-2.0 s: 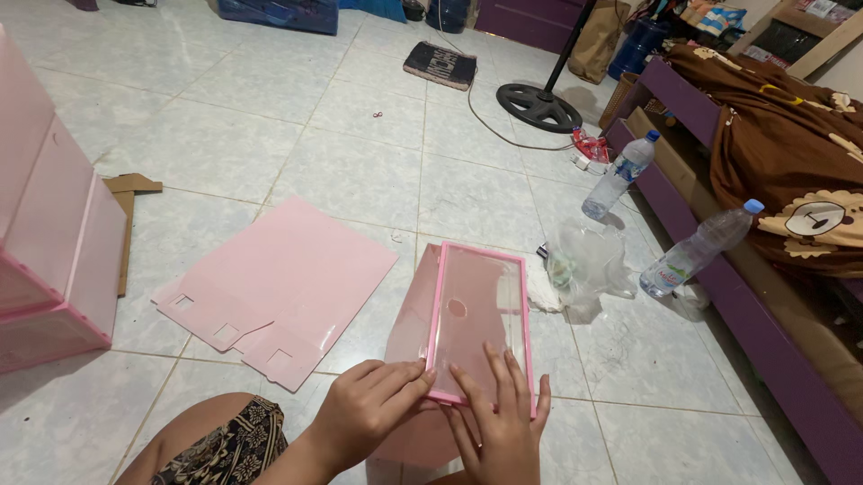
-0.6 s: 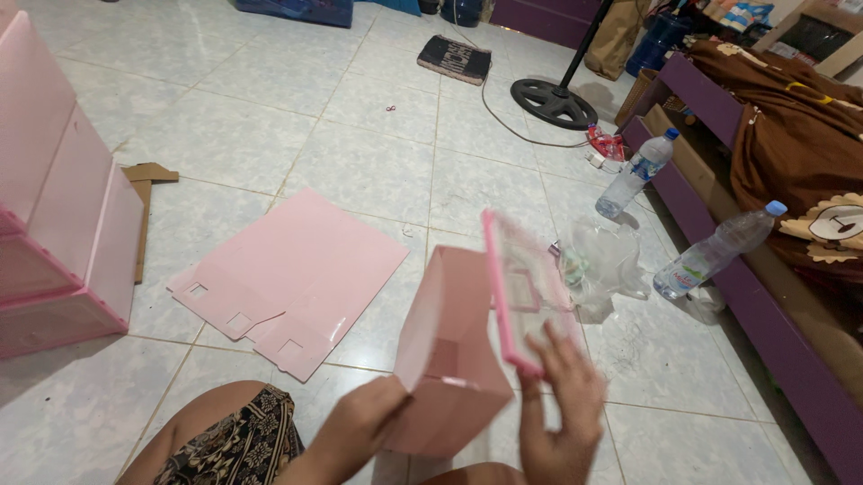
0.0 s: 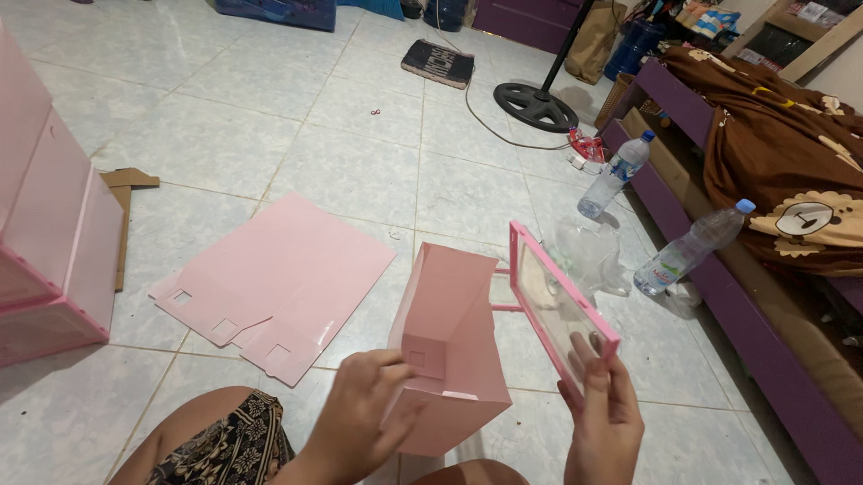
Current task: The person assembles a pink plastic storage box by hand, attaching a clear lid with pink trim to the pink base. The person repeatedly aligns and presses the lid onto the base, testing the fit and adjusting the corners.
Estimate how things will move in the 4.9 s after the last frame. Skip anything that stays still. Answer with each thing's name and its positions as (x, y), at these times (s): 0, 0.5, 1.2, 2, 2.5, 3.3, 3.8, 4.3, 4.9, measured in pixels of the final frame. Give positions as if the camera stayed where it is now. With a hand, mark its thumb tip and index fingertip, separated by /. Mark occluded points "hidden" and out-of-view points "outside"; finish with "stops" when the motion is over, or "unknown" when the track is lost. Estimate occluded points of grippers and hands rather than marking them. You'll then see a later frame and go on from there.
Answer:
pink plastic box base: (448, 350) (438, 337) (368, 361) (373, 370) (373, 370) (373, 370) (379, 372) (382, 372) (411, 365)
clear lid with pink trim: (558, 313) (572, 311) (539, 306) (435, 287) (428, 322) (433, 343) (448, 337) (435, 321) (435, 304)
left hand: (418, 406)/(408, 375) (437, 406)/(433, 402) (479, 397)/(471, 373) (402, 315)/(414, 297) (382, 320)/(398, 290) (351, 281)/(360, 291) (347, 262)/(371, 240) (366, 282)/(354, 281) (349, 295)/(350, 301)
right hand: (599, 365)/(594, 343) (639, 377)/(621, 352) (599, 381)/(586, 357) (508, 361)/(533, 324) (537, 351)/(507, 335) (567, 359)/(519, 343) (532, 369)/(521, 366) (498, 347)/(502, 335) (491, 307)/(488, 295)

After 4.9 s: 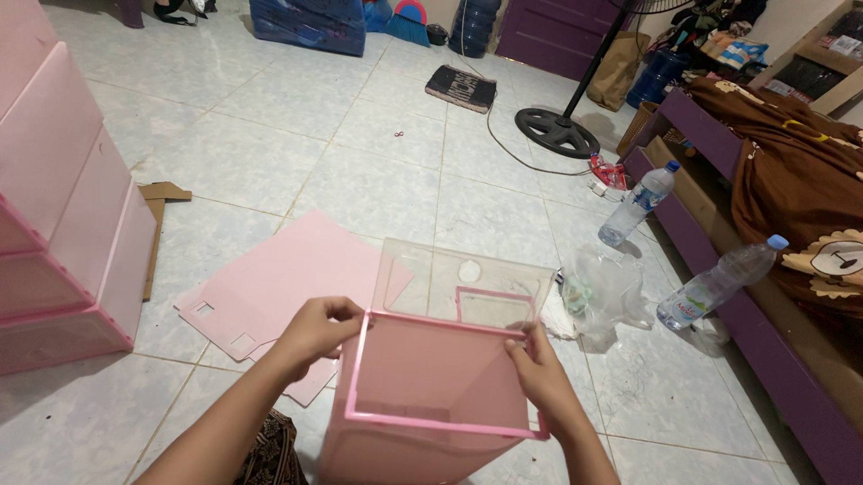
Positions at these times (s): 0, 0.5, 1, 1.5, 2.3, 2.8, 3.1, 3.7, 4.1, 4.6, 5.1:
pink plastic box base: (429, 401) (430, 412) (425, 420) (437, 421) (439, 419) (444, 423) (441, 425) stops
left hand: (367, 321)/(367, 326) (343, 321)/(366, 328) (386, 365)/(366, 321) (382, 350)/(367, 331) (373, 337)/(366, 315) (379, 332)/(375, 318) (373, 335)/(376, 318) (366, 334)/(372, 325) (367, 336)/(373, 326) (362, 334)/(363, 325) (370, 337)/(368, 317)
right hand: (508, 340)/(505, 327) (504, 345)/(500, 332) (504, 356)/(501, 339) (513, 354)/(508, 342) (489, 350)/(512, 340) (502, 355)/(516, 343) (514, 359)/(521, 337) (517, 372)/(521, 344) (519, 370)/(521, 353) (518, 364)/(521, 346) (516, 368)/(518, 342)

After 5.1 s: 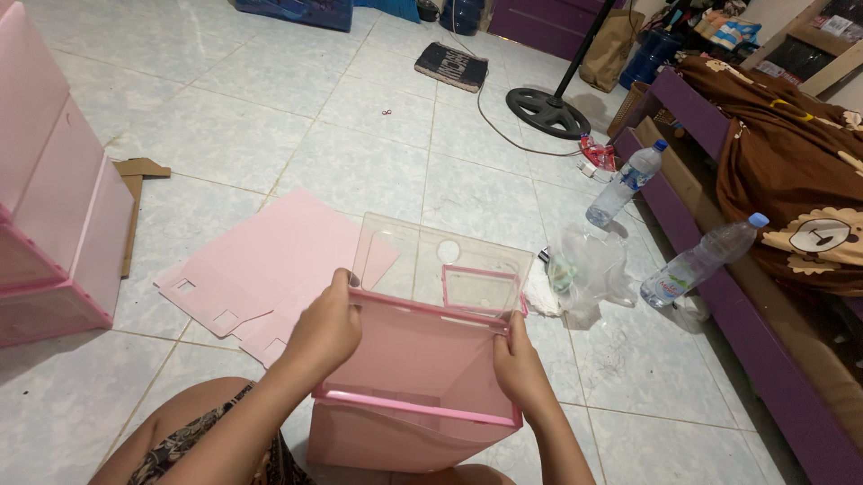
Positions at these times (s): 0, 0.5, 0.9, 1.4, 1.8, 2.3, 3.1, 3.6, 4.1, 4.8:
pink plastic box base: (415, 388) (393, 365) (379, 350) (400, 328) (409, 334) (411, 336) (411, 340) (417, 325) stops
clear lid with pink trim: (431, 313) (436, 294) (455, 296) (472, 318) (475, 317) (448, 324) (464, 314) (473, 315) (477, 315) (468, 317)
left hand: (353, 306)/(351, 287) (367, 253)/(372, 235) (479, 430)/(464, 368) (398, 405)/(418, 384) (430, 434)/(417, 408) (444, 450)/(420, 410) (459, 430)/(464, 402) (461, 413)/(448, 412) (463, 414)/(448, 403) (433, 425)/(422, 409)
right hand: (499, 337)/(502, 312) (486, 341)/(485, 336) (498, 341)/(512, 330) (496, 373)/(490, 378) (485, 390)/(483, 382) (485, 386)/(491, 387) (487, 382)/(491, 377) (481, 381)/(481, 387) (493, 392)/(487, 390) (481, 413)/(478, 417)

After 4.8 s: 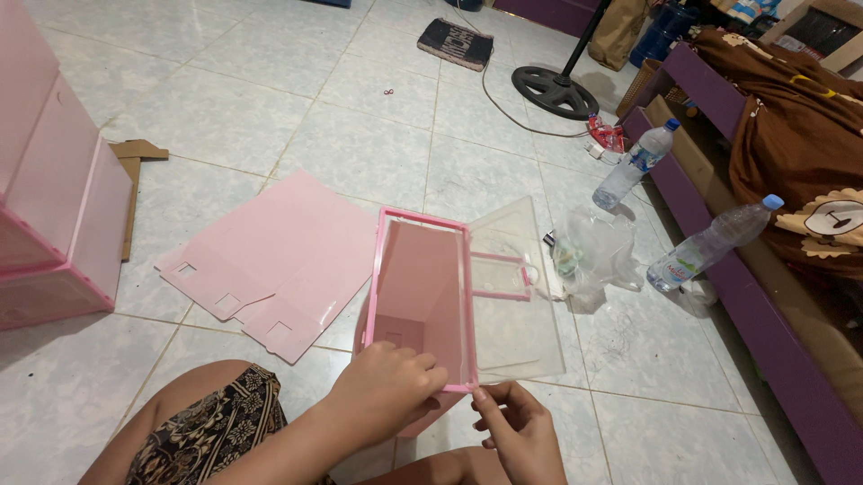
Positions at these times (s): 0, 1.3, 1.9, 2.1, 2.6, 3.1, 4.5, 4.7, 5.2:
pink plastic box base: (415, 310) (414, 316) (418, 320) (421, 321) (415, 326) (431, 333) (438, 342) (438, 340) (432, 327)
clear lid with pink trim: (467, 299) (468, 296) (474, 297) (478, 300) (462, 294) (452, 267) (449, 282) (448, 279) (437, 265)
left hand: (432, 408)/(420, 392) (375, 403)/(391, 342) (383, 401)/(370, 380) (384, 400)/(367, 382) (365, 383)/(393, 337) (394, 345)/(395, 330) (374, 381)/(366, 365) (375, 378)/(365, 365) (372, 380)/(365, 351)
right hand: (480, 395)/(478, 399) (397, 396)/(397, 378) (400, 396)/(397, 383) (402, 394)/(400, 381) (383, 412)/(406, 396) (505, 386)/(497, 360) (418, 383)/(419, 368) (422, 380)/(423, 367) (419, 367)/(431, 351)

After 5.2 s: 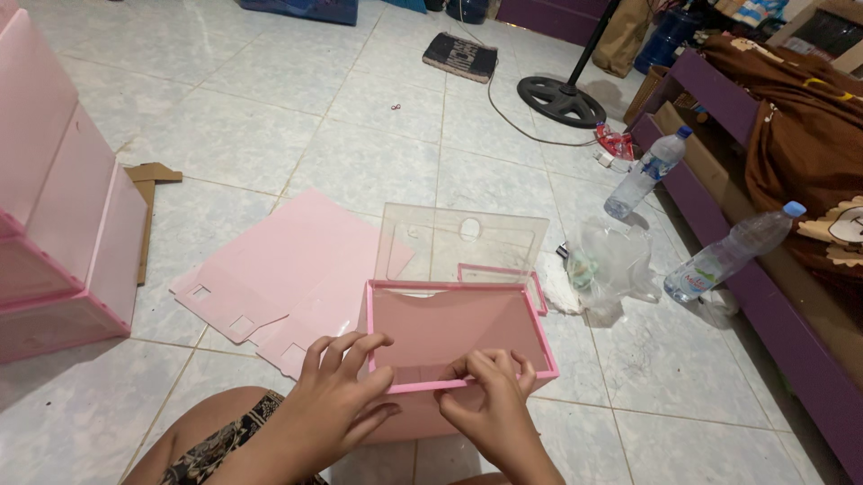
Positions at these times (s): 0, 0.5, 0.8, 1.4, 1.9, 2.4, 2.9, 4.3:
pink plastic box base: (452, 357) (447, 354) (451, 343) (456, 340) (455, 339) (459, 339) (456, 343) (450, 344)
clear lid with pink trim: (456, 292) (451, 288) (462, 278) (465, 281) (465, 273) (470, 273) (470, 279) (450, 288)
left hand: (391, 415)/(384, 384) (386, 403)/(387, 378) (403, 381)/(401, 362) (413, 394)/(399, 378) (385, 382)/(403, 347) (404, 386)/(402, 332) (410, 373)/(392, 362) (394, 388)/(392, 381)
right hand: (439, 399)/(451, 381) (442, 399)/(455, 380) (449, 384)/(462, 365) (455, 383)/(451, 369) (451, 376)/(461, 358) (452, 370)/(459, 352) (453, 380)/(459, 365) (412, 420)/(419, 391)

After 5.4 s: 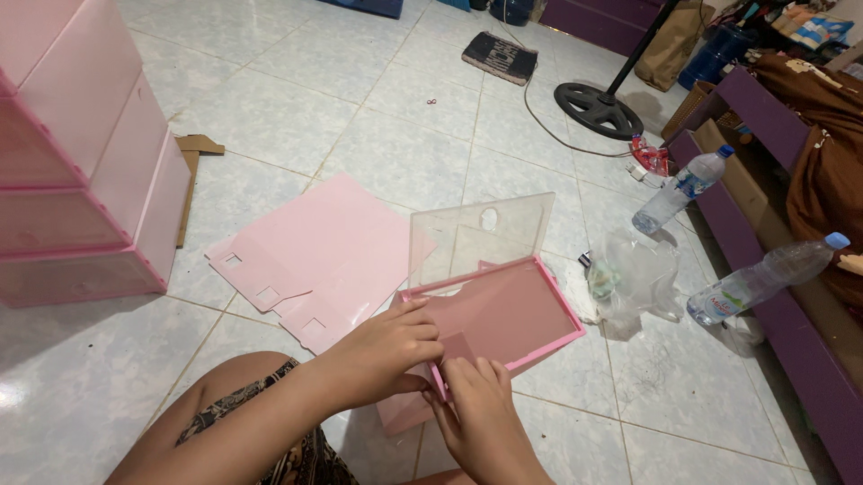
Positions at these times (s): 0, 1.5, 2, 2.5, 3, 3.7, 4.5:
pink plastic box base: (479, 334) (485, 345) (480, 351) (478, 358) (480, 352) (484, 344) (495, 335)
left hand: (423, 392)/(427, 369) (440, 404)/(426, 378) (425, 398)/(403, 384) (423, 415)/(406, 377) (407, 416)/(431, 354) (461, 408)/(462, 393) (480, 402)/(502, 390)
right hand: (429, 395)/(439, 381) (446, 389)/(449, 380) (430, 392)/(436, 375) (478, 390)/(487, 378) (420, 406)/(438, 383) (480, 420)/(528, 394) (504, 416)/(507, 412)

